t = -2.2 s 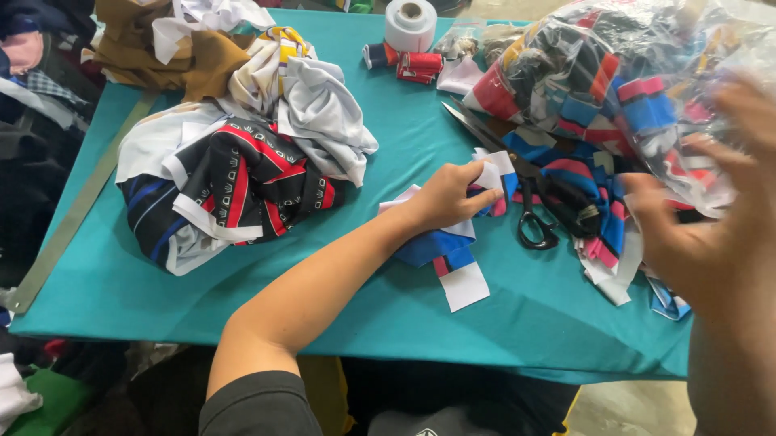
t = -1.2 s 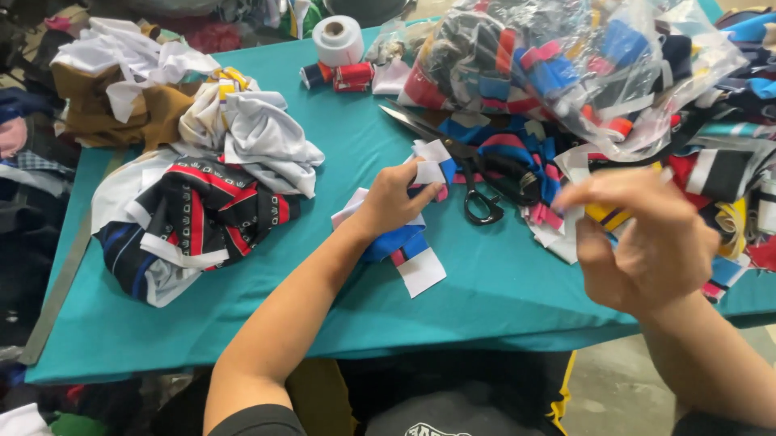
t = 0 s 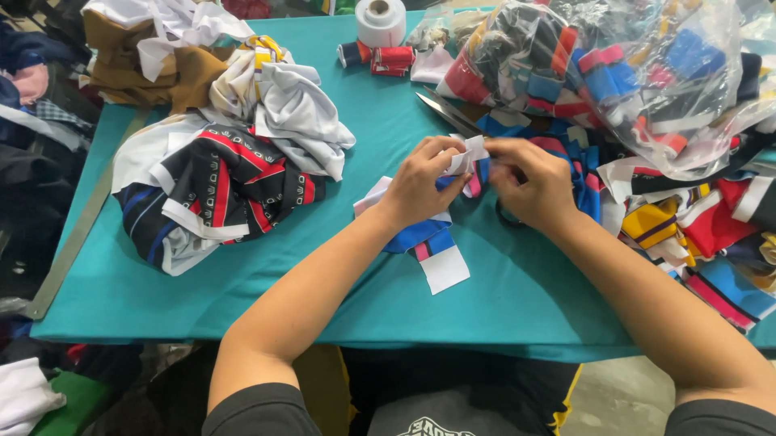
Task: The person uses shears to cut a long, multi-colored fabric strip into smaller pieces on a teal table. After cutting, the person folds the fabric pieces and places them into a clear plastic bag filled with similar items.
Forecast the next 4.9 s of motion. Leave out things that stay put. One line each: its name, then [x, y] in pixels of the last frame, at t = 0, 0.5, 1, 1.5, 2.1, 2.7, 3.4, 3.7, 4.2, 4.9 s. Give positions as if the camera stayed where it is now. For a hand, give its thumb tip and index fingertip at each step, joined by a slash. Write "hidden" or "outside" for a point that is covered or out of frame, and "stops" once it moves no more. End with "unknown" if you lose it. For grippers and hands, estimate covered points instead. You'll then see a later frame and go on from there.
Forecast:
blue, pink and white fabric strip: [422, 233] [425, 233] [446, 198] [483, 197] [480, 173] [513, 188] [500, 192] [497, 194] [493, 192] [508, 165]
left hand: [469, 175]/[460, 165] [478, 174]/[462, 174] [421, 133]/[423, 135] [482, 185]/[486, 153] [380, 119]/[384, 102] [476, 187]/[479, 168] [485, 192]/[486, 147] [468, 179]/[487, 172] [476, 179]/[486, 160] [500, 135]/[530, 138]
right hand: [494, 162]/[477, 148] [473, 190]/[478, 183] [454, 214]/[466, 223] [495, 190]/[485, 185] [540, 230]/[519, 238] [515, 190]/[485, 188] [499, 199]/[492, 207] [495, 206]/[482, 208] [497, 198]/[496, 209] [510, 174]/[499, 143]

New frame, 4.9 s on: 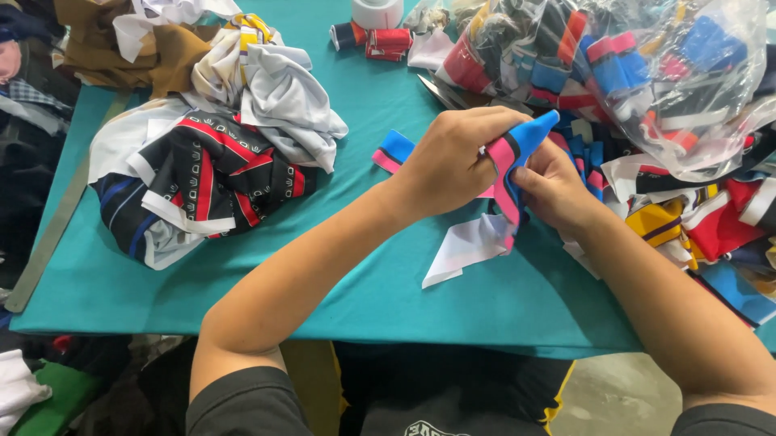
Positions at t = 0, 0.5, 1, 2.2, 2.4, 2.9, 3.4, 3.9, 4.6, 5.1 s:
blue, pink and white fabric strip: [509, 163] [438, 123] [452, 178] [428, 209] [397, 206] [391, 201] [397, 196] [394, 196] [413, 174] [416, 184]
left hand: [502, 133]/[535, 137] [351, 39]/[364, 61] [323, 186]/[331, 141] [454, 204]/[465, 164] [487, 213]/[492, 181] [455, 206]/[460, 191] [447, 174]/[454, 164] [448, 175]/[453, 165] [429, 150]/[444, 146] [432, 171]/[465, 135]
right hand: [511, 171]/[501, 138] [512, 197]/[485, 185] [491, 187]/[492, 188] [476, 205]/[468, 207] [475, 204]/[470, 206] [500, 195]/[492, 164] [527, 140]/[515, 72] [467, 204]/[471, 144] [501, 160]/[501, 153] [508, 142]/[501, 141]

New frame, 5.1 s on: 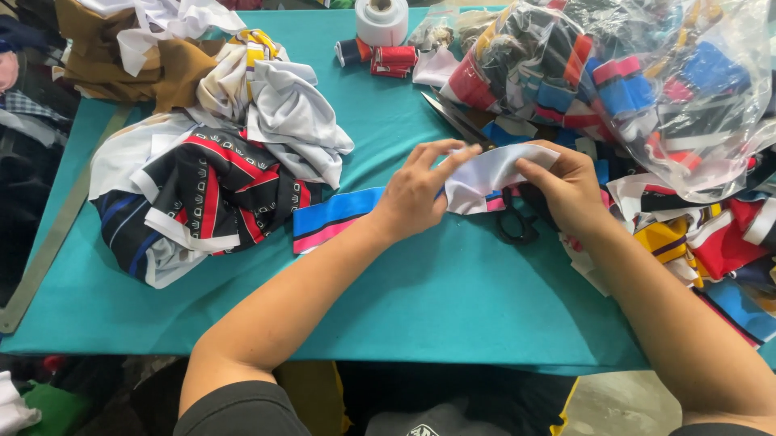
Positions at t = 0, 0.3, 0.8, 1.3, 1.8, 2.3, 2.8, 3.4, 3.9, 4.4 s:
blue, pink and white fabric strip: [424, 200] [425, 200] [396, 210] [390, 213] [392, 210] [453, 186] [417, 218] [492, 219] [499, 220] [492, 216]
left hand: [440, 187]/[475, 152] [443, 200]/[470, 199] [469, 202]/[473, 200] [477, 195]/[465, 199] [482, 191]/[465, 196] [445, 189]/[443, 185] [254, 240]/[245, 253] [337, 218]/[331, 220] [346, 218]/[337, 201] [329, 217]/[332, 207]
right hand: [517, 160]/[510, 159] [509, 163]/[513, 157] [488, 184]/[480, 171] [482, 198]/[475, 197] [492, 192]/[489, 193] [570, 140]/[567, 145] [598, 182]/[595, 175] [669, 219]/[673, 214] [663, 214]/[670, 212] [660, 210]/[668, 207]

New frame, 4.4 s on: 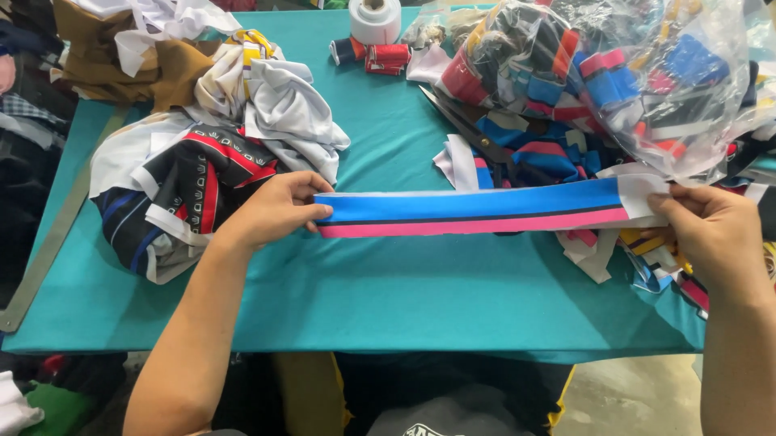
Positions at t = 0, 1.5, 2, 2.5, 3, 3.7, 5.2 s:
blue, pink and white fabric strip: [487, 207] [382, 227] [397, 224] [418, 172] [409, 164] [428, 201] [427, 195]
left hand: [329, 211]/[332, 201] [349, 218]/[343, 210] [360, 213]/[359, 209] [357, 167]/[360, 158] [353, 166]/[363, 140] [363, 196]/[367, 188] [360, 183]/[361, 175]
right hand: [650, 197]/[658, 195] [380, 211]/[358, 202] [412, 244]/[404, 237] [470, 181]/[465, 175] [457, 163]/[447, 153] [477, 187]/[472, 180] [485, 186]/[477, 174]

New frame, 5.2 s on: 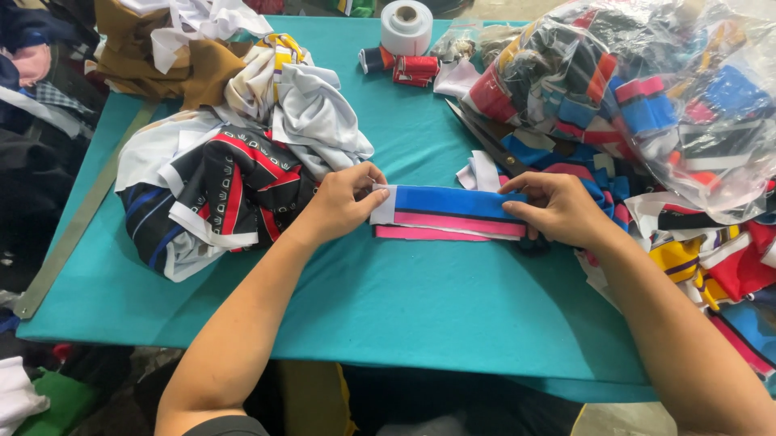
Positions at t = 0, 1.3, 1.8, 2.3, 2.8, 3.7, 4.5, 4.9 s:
blue, pink and white fabric strip: [449, 212] [447, 214] [449, 214] [451, 210] [449, 211] [461, 215] [434, 224] [400, 233]
left hand: [382, 196]/[384, 188] [412, 246]/[423, 179] [404, 236]/[407, 216] [402, 233]/[403, 216] [403, 227]/[398, 199] [407, 227]/[416, 204] [395, 223]/[401, 211] [393, 221]/[395, 218]
right hand: [509, 207]/[502, 194] [504, 206]/[501, 187] [512, 207]/[506, 184] [517, 200]/[511, 176] [508, 210]/[506, 182] [524, 194]/[523, 168] [465, 198]/[453, 169] [405, 239]/[386, 211]

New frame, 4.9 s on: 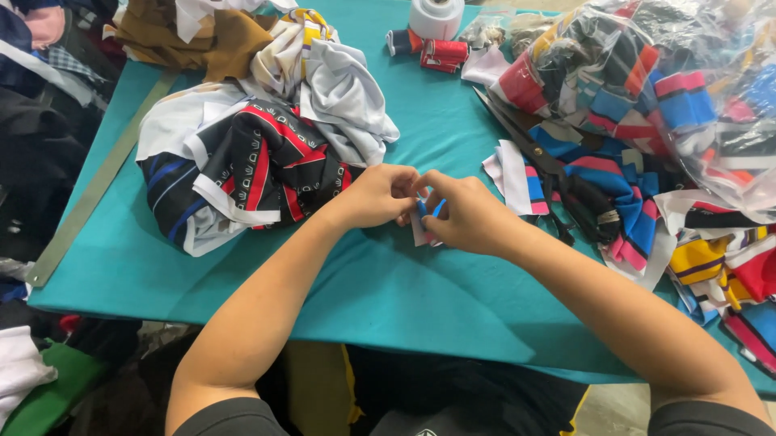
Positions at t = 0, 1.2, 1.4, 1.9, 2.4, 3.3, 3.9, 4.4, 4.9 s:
blue, pink and white fabric strip: [427, 218] [470, 208] [475, 215] [477, 207] [478, 202] [474, 202] [465, 221] [462, 218] [472, 209]
left hand: [419, 206]/[421, 203] [452, 209]/[458, 203] [449, 211]/[457, 206] [456, 218]/[469, 199] [450, 209]/[452, 200] [444, 209]/[443, 197] [453, 223]/[463, 213] [451, 214]/[444, 202] [464, 235]/[464, 203]
right hand: [432, 224]/[415, 194] [492, 216]/[487, 205] [504, 219]/[499, 205] [501, 201]/[490, 190] [502, 202]/[487, 191] [498, 202]/[490, 192] [464, 235]/[450, 210] [464, 222]/[453, 212] [471, 200]/[469, 192]

